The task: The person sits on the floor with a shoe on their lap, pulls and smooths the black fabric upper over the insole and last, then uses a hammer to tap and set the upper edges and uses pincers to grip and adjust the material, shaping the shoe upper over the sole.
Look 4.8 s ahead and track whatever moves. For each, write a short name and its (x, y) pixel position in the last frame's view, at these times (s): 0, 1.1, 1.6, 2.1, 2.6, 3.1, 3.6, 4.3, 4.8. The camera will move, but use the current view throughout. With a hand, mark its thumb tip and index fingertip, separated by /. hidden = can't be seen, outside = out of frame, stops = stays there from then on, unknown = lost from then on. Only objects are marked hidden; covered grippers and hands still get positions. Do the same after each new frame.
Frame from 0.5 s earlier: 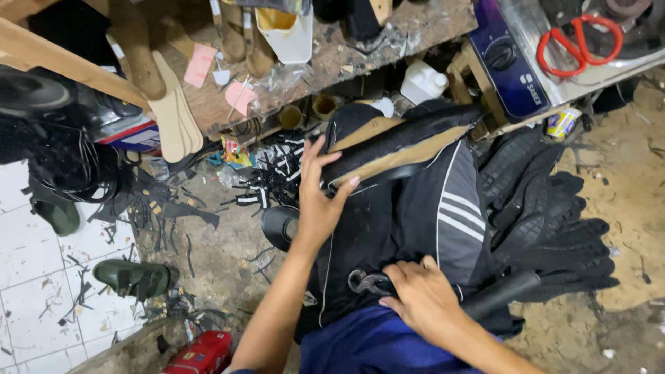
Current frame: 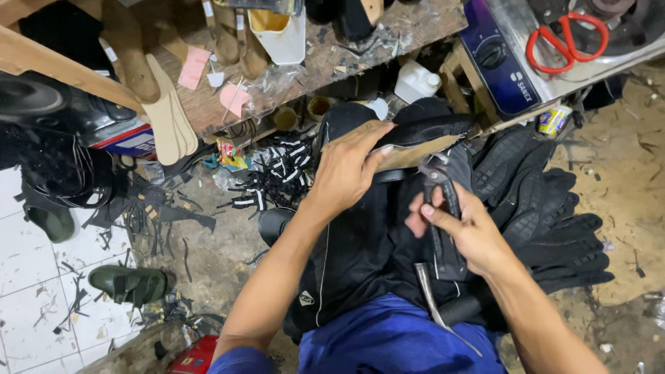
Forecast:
black shoe on wooden last: (403, 140) (381, 155) (380, 155) (384, 142) (382, 136) (382, 137) (392, 141) (392, 155) (391, 158)
metal pincers: (441, 206) (398, 216) (393, 210) (407, 188) (410, 182) (424, 173) (410, 220) (378, 290) (378, 290)
cobbler's hammer with black handle: (461, 310) (461, 310) (461, 310) (461, 310) (461, 310) (461, 310) (461, 310) (459, 314) (521, 281)
left hand: (385, 151)/(388, 125) (352, 190)/(354, 158) (359, 193)/(358, 149) (368, 167)/(369, 129) (381, 155)/(385, 114) (396, 146)/(400, 109) (400, 145)/(410, 114) (417, 157)/(412, 136) (392, 187)/(393, 132)
right hand: (421, 213)/(429, 207) (386, 223)/(385, 198) (380, 210)/(393, 203) (418, 206)/(416, 185) (425, 194)/(423, 177) (430, 184)/(434, 172) (406, 236)/(409, 227) (478, 317)/(457, 278) (524, 299)/(522, 264)

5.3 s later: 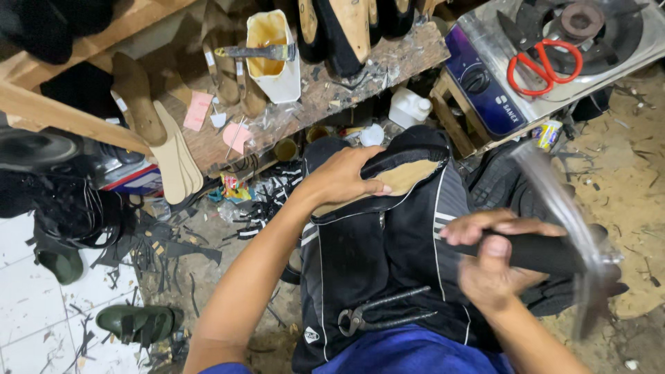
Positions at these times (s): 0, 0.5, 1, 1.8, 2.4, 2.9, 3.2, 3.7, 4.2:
black shoe on wooden last: (383, 179) (383, 172) (370, 176) (377, 171) (367, 187) (384, 155) (383, 162) (389, 160) (398, 159)
metal pincers: (382, 314) (382, 314) (382, 314) (382, 314) (382, 314) (378, 318) (399, 263) (409, 209) (412, 208)
cobbler's hammer with black handle: (540, 252) (434, 204) (465, 220) (383, 210) (463, 302) (495, 311) stops
left hand: (387, 192)/(383, 148) (383, 181)/(371, 147) (339, 194)/(326, 167) (344, 191)/(332, 165) (344, 207)/(322, 175) (425, 162)/(420, 119) (365, 180)/(359, 155) (372, 186)/(372, 159) (375, 187)/(383, 156)
right hand: (473, 222)/(469, 224) (409, 205)/(415, 202) (416, 209)/(419, 200) (370, 219)/(376, 209) (464, 299)/(460, 280) (369, 328)/(368, 295) (389, 260)/(384, 250) (402, 220)/(404, 211) (400, 217)/(419, 209)

